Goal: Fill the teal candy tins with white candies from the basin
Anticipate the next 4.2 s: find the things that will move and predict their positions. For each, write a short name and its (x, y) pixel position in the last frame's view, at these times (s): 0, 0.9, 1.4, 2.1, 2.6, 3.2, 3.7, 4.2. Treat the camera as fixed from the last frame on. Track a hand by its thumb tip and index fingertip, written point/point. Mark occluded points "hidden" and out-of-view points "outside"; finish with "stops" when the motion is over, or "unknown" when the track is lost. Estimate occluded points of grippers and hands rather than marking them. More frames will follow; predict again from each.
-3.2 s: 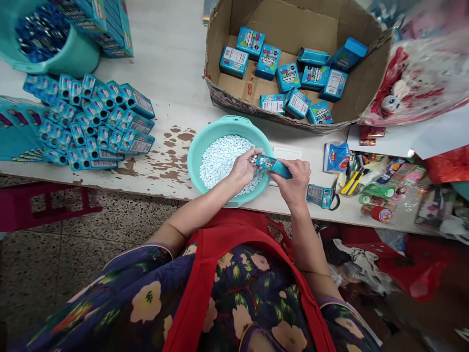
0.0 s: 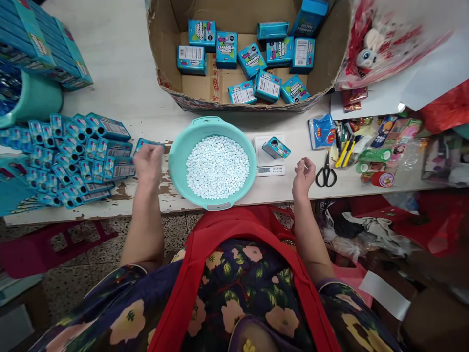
left hand: (170, 153)/(171, 156) (280, 145)/(283, 150) (242, 158)/(243, 156) (243, 165)/(240, 169) (279, 146)/(285, 149) (266, 143)/(268, 143) (290, 163)/(291, 155) (283, 150)/(282, 148)
right hand: (312, 166)/(314, 162) (309, 176)/(311, 175) (312, 179)/(314, 178) (306, 180)/(309, 178) (312, 181)/(314, 180) (312, 181)/(313, 180) (313, 184)/(314, 182) (315, 180)/(316, 179)

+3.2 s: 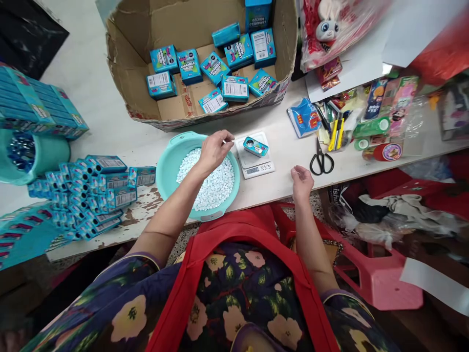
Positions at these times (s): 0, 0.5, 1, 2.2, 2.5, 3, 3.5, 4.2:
teal candy tin: (256, 148) (260, 149) (256, 147) (140, 162) stops
teal candy tin: (235, 89) (235, 89) (235, 89) (242, 92) (275, 166) (237, 184) (210, 191) (207, 192)
left hand: (238, 147)/(242, 146) (270, 161)/(271, 151) (259, 149)/(260, 147) (167, 165)/(164, 162) (227, 158)/(224, 154) (220, 184)/(220, 185) (186, 172)/(192, 170) (191, 165)/(196, 174)
right hand: (302, 173)/(305, 171) (304, 175)/(307, 173) (304, 171)/(308, 169) (246, 127)/(250, 89) (307, 155)/(275, 153) (244, 187)/(253, 173) (217, 196)/(217, 186) (214, 196)/(215, 188)

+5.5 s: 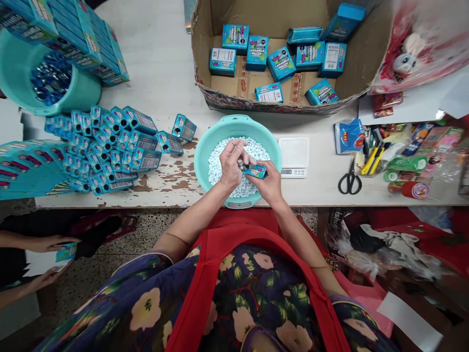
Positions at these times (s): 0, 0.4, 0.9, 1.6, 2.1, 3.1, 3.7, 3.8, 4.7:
teal candy tin: (255, 171) (260, 171) (275, 172) (253, 174) (257, 172) (259, 168) (257, 163) (257, 162) (301, 147)
left hand: (251, 143)/(255, 150) (231, 140)/(237, 143) (264, 172)/(261, 171) (246, 144)/(245, 155) (255, 141)/(251, 149) (245, 128)/(250, 149) (247, 128)/(249, 146) (235, 130)/(243, 145) (261, 157)/(258, 156)
right hand: (255, 178)/(261, 168) (260, 179)/(268, 167) (273, 180)/(284, 168) (254, 181)/(260, 170) (257, 181)/(262, 170) (260, 176)/(266, 165) (257, 171)/(262, 160) (261, 173)/(267, 161) (334, 66)/(339, 79)

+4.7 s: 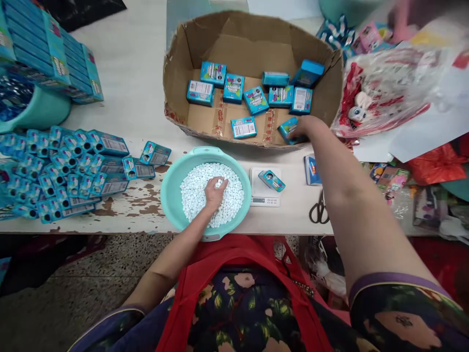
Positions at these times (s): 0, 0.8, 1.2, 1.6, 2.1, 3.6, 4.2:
teal candy tin: (290, 130) (254, 188) (229, 203) (216, 205) (219, 217) (224, 203) (225, 203)
left hand: (235, 186)/(233, 185) (214, 185)/(216, 190) (201, 187)/(204, 195) (208, 184)/(208, 191) (214, 184)/(215, 192) (216, 182)/(217, 185) (203, 170)/(212, 181)
right hand: (299, 112)/(306, 122) (260, 200)/(272, 181) (229, 208)/(239, 194) (223, 206)/(227, 186) (223, 224)/(234, 208) (221, 212)/(230, 206) (223, 215)/(234, 206)

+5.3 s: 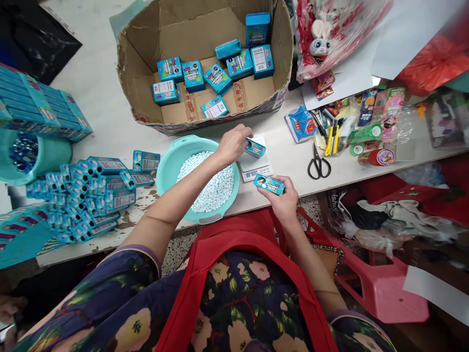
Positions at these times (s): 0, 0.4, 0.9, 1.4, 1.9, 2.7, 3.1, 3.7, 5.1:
teal candy tin: (254, 148) (252, 150) (252, 150) (251, 148) (120, 187) (125, 185) (132, 180) (129, 174) (124, 163)
teal candy tin: (269, 185) (262, 195) (253, 203) (268, 196) (263, 178) (258, 181) (256, 181) (258, 181) (268, 178)
left hand: (252, 145)/(259, 144) (265, 204)/(264, 204) (257, 204)/(257, 204) (253, 163)/(258, 153) (143, 190)/(126, 190) (134, 188)/(129, 188) (162, 180)/(132, 173) (144, 178)/(144, 167) unknown
right hand: (268, 193)/(280, 182) (264, 203)/(271, 194) (255, 208)/(260, 200) (271, 203)/(282, 195) (264, 181)/(279, 172) (256, 182)/(274, 172) (255, 181)/(272, 171) (256, 180)/(273, 171) (266, 179)/(283, 170)

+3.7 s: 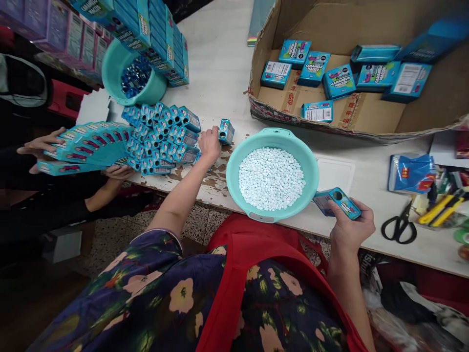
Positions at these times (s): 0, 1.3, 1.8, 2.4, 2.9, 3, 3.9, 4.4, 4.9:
teal candy tin: (213, 134) (213, 121) stops
teal candy tin: (337, 204) (347, 206) (345, 208) (348, 209) (297, 210) (298, 207) (282, 186) (287, 185) (290, 186)
right hand: (339, 204)/(361, 204) (347, 207)/(372, 208) (346, 208)/(371, 210) (350, 211)/(377, 214) (295, 218)/(309, 212) (294, 216)/(308, 210) (281, 191)/(291, 187) (284, 190)/(294, 185) (287, 191)/(297, 185)

